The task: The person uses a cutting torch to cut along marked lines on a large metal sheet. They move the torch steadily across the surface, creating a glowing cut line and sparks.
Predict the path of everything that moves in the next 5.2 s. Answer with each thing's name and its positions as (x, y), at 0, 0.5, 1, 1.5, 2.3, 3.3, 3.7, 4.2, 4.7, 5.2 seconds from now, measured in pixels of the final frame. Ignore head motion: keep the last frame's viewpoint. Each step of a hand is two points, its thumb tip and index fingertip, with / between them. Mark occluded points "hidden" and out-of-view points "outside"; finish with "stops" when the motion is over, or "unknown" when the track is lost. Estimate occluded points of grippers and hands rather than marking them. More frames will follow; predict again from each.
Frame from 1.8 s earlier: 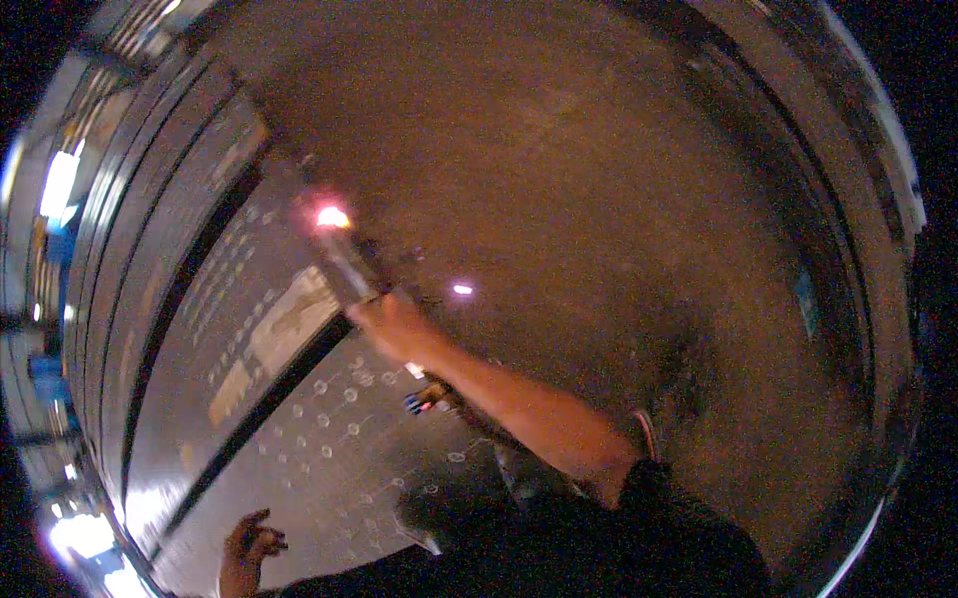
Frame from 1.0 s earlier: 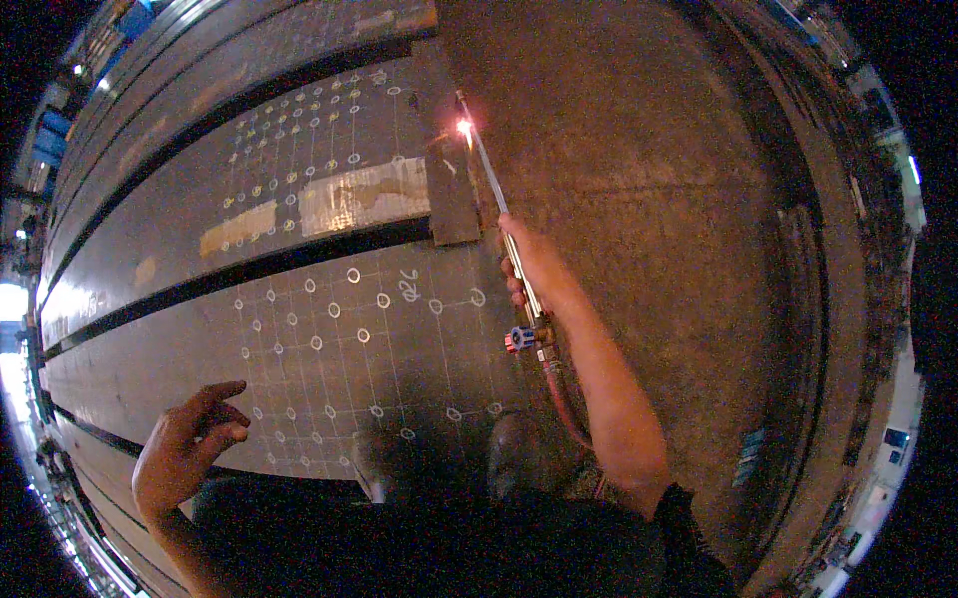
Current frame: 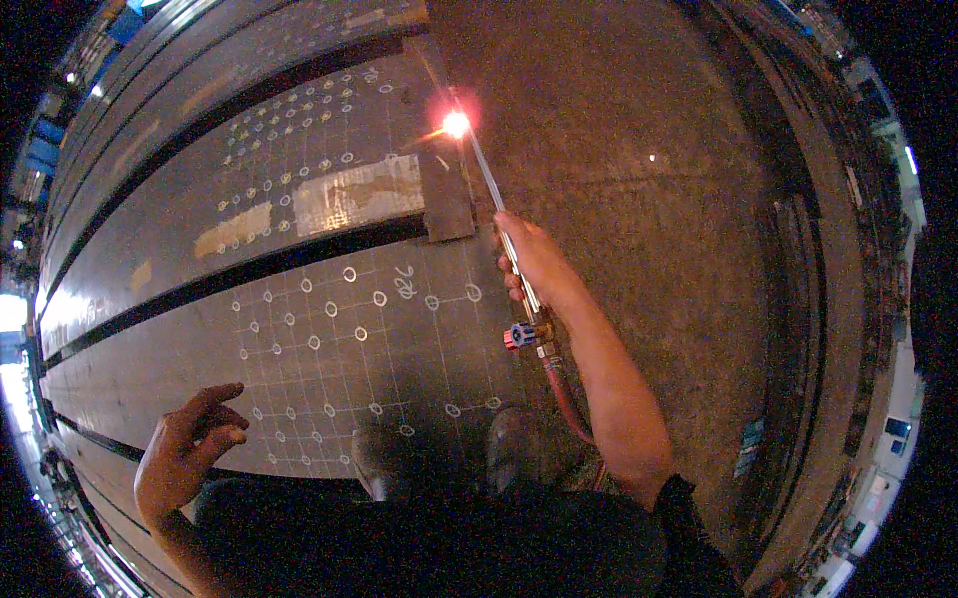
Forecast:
left hand: (240, 429)/(235, 393) (501, 470)/(476, 428) (561, 381)/(552, 368) (561, 384)/(549, 369) (561, 386)/(553, 366) (564, 392)/(556, 370) (568, 393)/(558, 370) (570, 393)/(559, 372) (573, 398)/(558, 375) (577, 401)/(562, 378)
right hand: (500, 216)/(501, 243) (502, 215)/(500, 245) (501, 212)/(499, 245) (499, 213)/(499, 245) (504, 220)/(501, 250) (510, 216)/(504, 255) (512, 217)/(506, 262) (506, 218)/(504, 255) (508, 223)/(509, 256) (514, 226)/(510, 260)

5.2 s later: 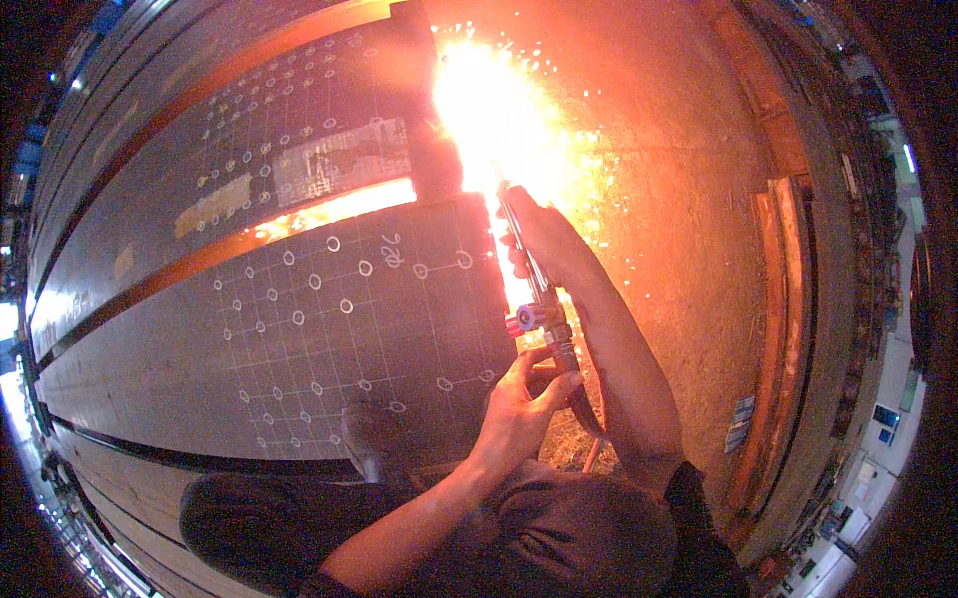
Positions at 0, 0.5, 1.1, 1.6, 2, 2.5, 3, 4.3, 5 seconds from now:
left hand: (576, 376)/(559, 352) (573, 376)/(560, 355) (576, 380)/(565, 359) (578, 385)/(562, 360) (581, 386)/(564, 363) (581, 390)/(566, 366) (583, 392)/(568, 367) (584, 396)/(565, 370) (587, 396)/(575, 369)

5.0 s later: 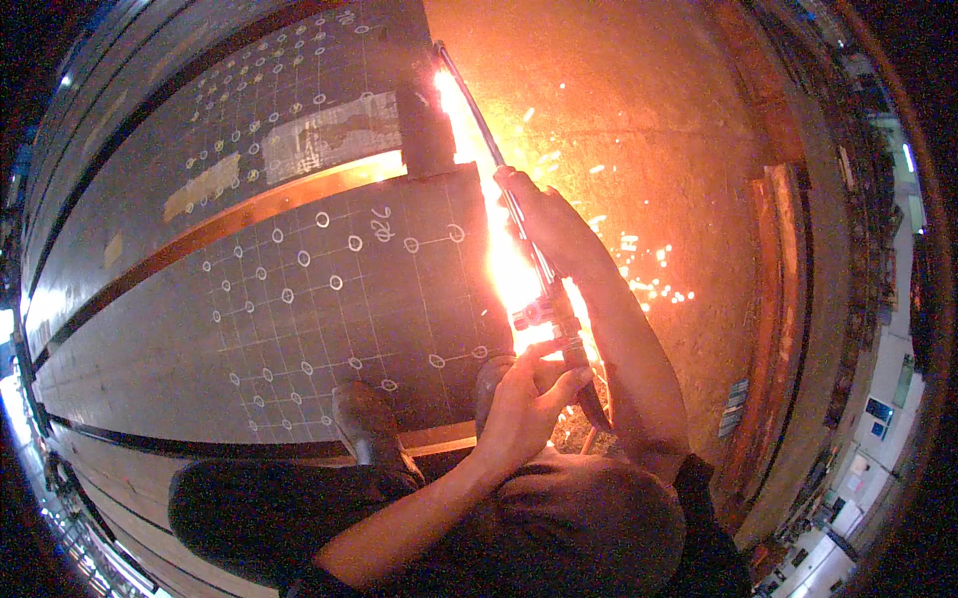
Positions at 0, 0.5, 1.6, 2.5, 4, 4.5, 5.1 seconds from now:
gas cutting torch: (507, 191) (511, 193) (512, 197) (513, 200) (515, 206) stops
left hand: (586, 372)/(573, 345) (587, 376)/(570, 351) (592, 382)/(574, 357) (594, 389)/(574, 360) (597, 393)/(577, 364) stops
right hand: (502, 174)/(507, 213) (506, 174)/(507, 213) (509, 178)/(511, 217) (508, 180)/(508, 220) (511, 184)/(512, 228) (512, 189)/(515, 231) (512, 192)/(513, 232)

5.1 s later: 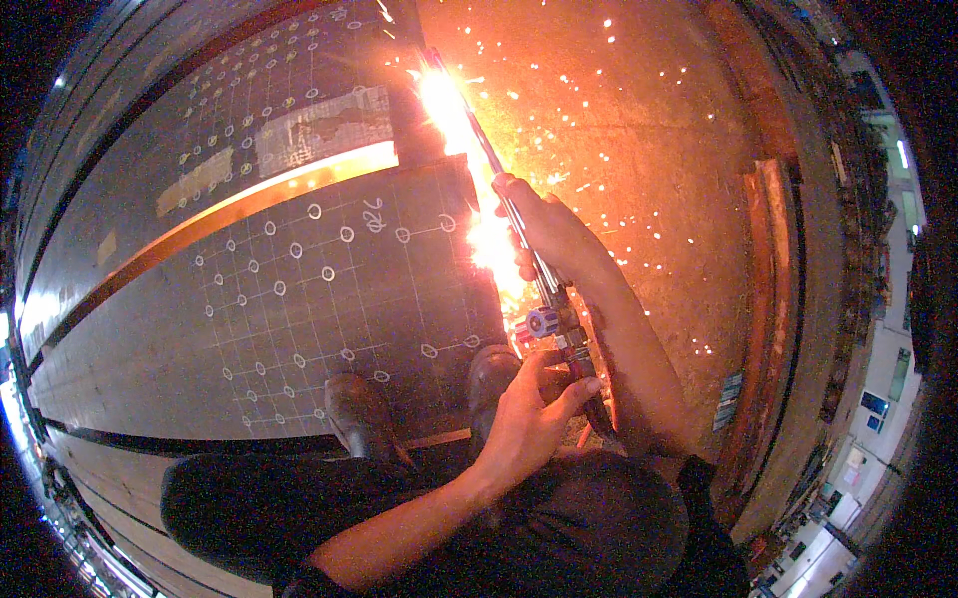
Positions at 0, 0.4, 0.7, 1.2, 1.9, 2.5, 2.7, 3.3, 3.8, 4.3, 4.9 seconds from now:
gas cutting torch: (506, 199) (504, 201) (506, 201) (507, 204) (509, 207) (509, 216) (511, 215) (509, 218) (512, 220) stops
left hand: (590, 384)/(571, 355) (590, 385)/(570, 359) (592, 388)/(573, 363) (591, 390)/(573, 364) (593, 395)/(573, 370) (595, 401)/(576, 375) (594, 403)/(576, 378) (595, 404)/(577, 379) (594, 403)/(578, 380) (599, 407)/(578, 383) (598, 412)/(579, 387)
right hand: (500, 180)/(502, 220) (499, 185)/(502, 225) (508, 186)/(508, 232) (502, 184)/(504, 226) (504, 187)/(506, 227) (512, 193)/(508, 238) (512, 192)/(509, 238) (509, 195)/(508, 238) (507, 201)/(510, 239) (508, 202)/(508, 241) (515, 202)/(512, 249)

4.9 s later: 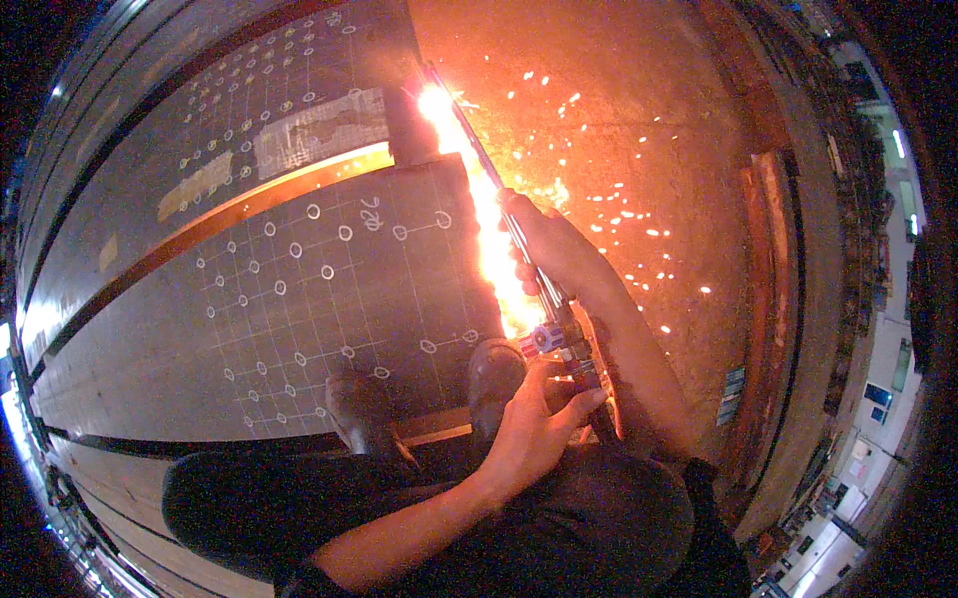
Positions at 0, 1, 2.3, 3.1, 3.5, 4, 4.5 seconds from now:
gas cutting torch: (507, 215) (509, 220) (504, 211) (497, 209) (553, 213) (552, 214) (507, 222)
left hand: (597, 396)/(577, 372) (598, 398)/(578, 369) (557, 390)/(545, 364) (495, 212)/(496, 214) (485, 254)/(483, 255) (481, 246)/(479, 250) (502, 223)/(495, 217)
right hand: (507, 192)/(506, 239) (503, 201)/(507, 242) (514, 224)/(512, 224) (514, 233)/(502, 234) (561, 229)/(544, 246) (559, 222)/(544, 247) (520, 240)/(509, 237)

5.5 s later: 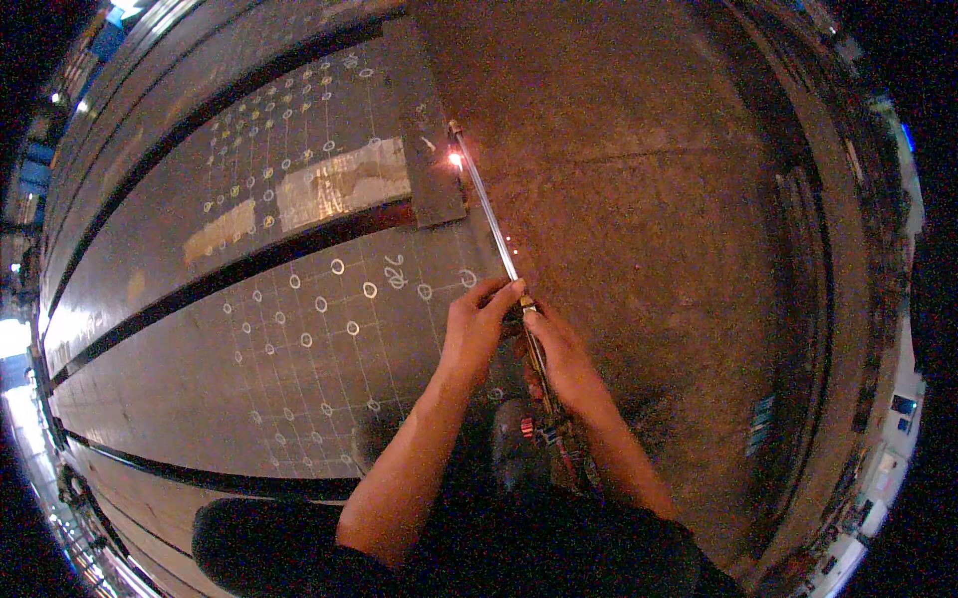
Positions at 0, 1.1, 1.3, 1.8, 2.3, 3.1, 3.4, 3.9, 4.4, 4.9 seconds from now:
gas cutting torch: (516, 284) (521, 291) (522, 292) (525, 299) (525, 304) (528, 302) (530, 304) (531, 306) (534, 314) (535, 315)
left hand: (517, 285)/(517, 286) (516, 285)/(524, 287) (516, 287)/(523, 289) (521, 292)/(529, 292) (522, 299)/(528, 296) (526, 297)/(529, 298) (527, 299)/(531, 299) (529, 298)/(534, 298) (528, 306)/(536, 306) (532, 308)/(536, 306)
right hand: (529, 315)/(520, 307) (532, 315)/(525, 306) (532, 318)/(528, 306) (536, 323)/(531, 309) (537, 333)/(528, 326) (539, 330)/(532, 315) (539, 331)/(532, 318) (540, 332)/(535, 320) (544, 340)/(541, 339) (544, 340)/(540, 328)

